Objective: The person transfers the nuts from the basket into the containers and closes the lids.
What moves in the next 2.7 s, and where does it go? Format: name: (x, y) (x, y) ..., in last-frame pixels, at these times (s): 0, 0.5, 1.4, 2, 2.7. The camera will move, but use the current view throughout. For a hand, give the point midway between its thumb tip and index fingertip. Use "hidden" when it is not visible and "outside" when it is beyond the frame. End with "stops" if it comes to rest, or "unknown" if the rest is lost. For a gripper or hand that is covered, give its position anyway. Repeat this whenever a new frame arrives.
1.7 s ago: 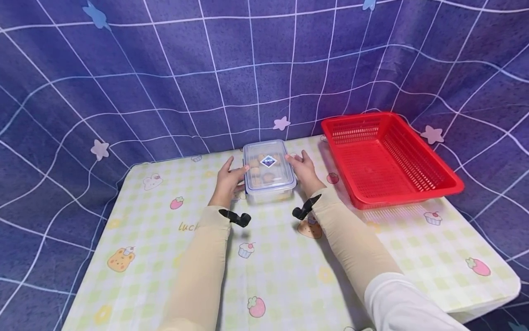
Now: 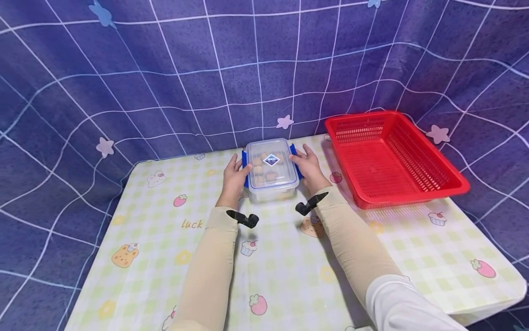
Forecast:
left hand: (237, 158) (239, 157) (252, 157) (258, 158) (260, 158)
right hand: (291, 150) (290, 149) (277, 149) (273, 154) (273, 154)

